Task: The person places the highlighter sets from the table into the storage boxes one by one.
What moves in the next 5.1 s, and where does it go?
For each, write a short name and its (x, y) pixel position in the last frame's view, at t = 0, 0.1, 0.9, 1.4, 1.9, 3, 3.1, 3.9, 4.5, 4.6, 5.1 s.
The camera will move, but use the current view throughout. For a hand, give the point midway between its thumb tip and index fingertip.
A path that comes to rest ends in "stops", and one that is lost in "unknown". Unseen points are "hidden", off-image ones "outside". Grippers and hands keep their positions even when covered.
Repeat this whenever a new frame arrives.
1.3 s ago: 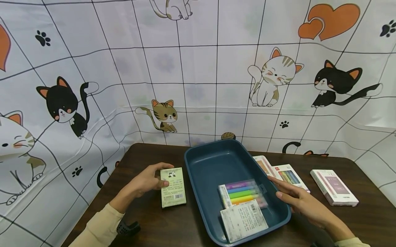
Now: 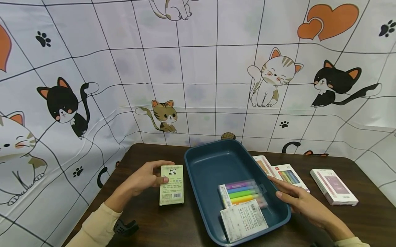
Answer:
light green panda box: (172, 185) (172, 185) (174, 188) (174, 188) (177, 189) (188, 188) (188, 188) (194, 183) (204, 182) (205, 182) (213, 183)
left hand: (169, 171) (169, 170) (172, 174) (173, 173) (174, 174) (183, 173) (183, 173) (189, 168) (197, 167) (199, 167) (207, 168)

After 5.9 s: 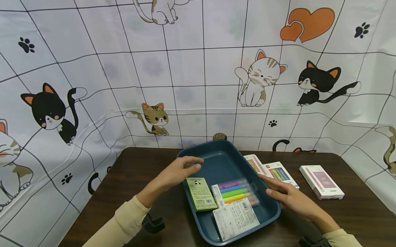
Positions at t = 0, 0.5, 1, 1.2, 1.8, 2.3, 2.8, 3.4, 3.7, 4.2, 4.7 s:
left hand: (199, 164) (194, 163) (182, 157) (181, 157) stops
right hand: (260, 181) (259, 181) (259, 181) (259, 181) (259, 181) (260, 181) (260, 181) (260, 181) (265, 178) (269, 175) (275, 174)

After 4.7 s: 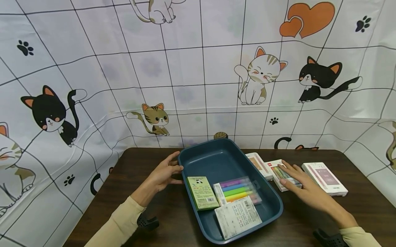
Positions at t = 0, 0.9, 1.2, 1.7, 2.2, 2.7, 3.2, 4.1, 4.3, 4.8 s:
white and pink box: (325, 178) (325, 178) (325, 178) (325, 178) (325, 178) (325, 178) (322, 178) (320, 177) (319, 176) (317, 170)
right hand: (277, 172) (292, 170) (303, 168) (320, 167) (329, 170) (323, 174) (322, 174) (320, 173) (320, 172) (317, 166)

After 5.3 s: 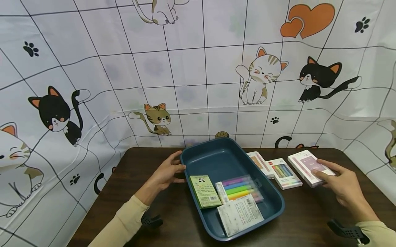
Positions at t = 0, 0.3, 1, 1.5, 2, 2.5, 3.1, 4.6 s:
white and pink box: (311, 168) (306, 164) (291, 161) (285, 163) (277, 163) (270, 164) (258, 167) (230, 184)
right hand: (311, 164) (305, 160) (293, 158) (286, 159) (279, 159) (272, 161) (260, 163) (231, 177)

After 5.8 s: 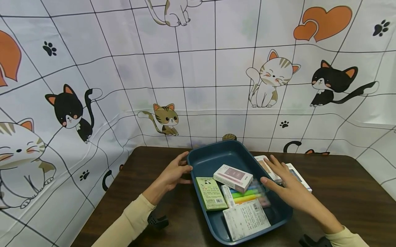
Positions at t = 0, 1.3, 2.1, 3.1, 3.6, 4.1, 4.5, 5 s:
right hand: (261, 167) (279, 174) (283, 175) (289, 176) (288, 179) (287, 182) stops

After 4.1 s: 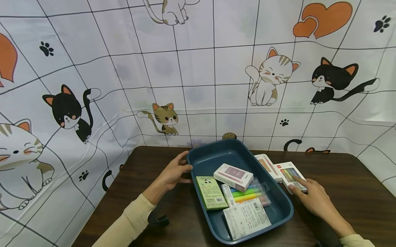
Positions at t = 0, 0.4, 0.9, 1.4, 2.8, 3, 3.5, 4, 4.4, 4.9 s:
white box of multicolored highlighters with red logo: (291, 177) (291, 177) (292, 176) (292, 173) (298, 173) (300, 171) (297, 169) (290, 167) (281, 167) (267, 168)
right hand: (288, 180) (287, 181) (288, 181) (288, 181) (300, 176) (302, 175) (300, 172) (294, 169) (285, 168) (272, 170)

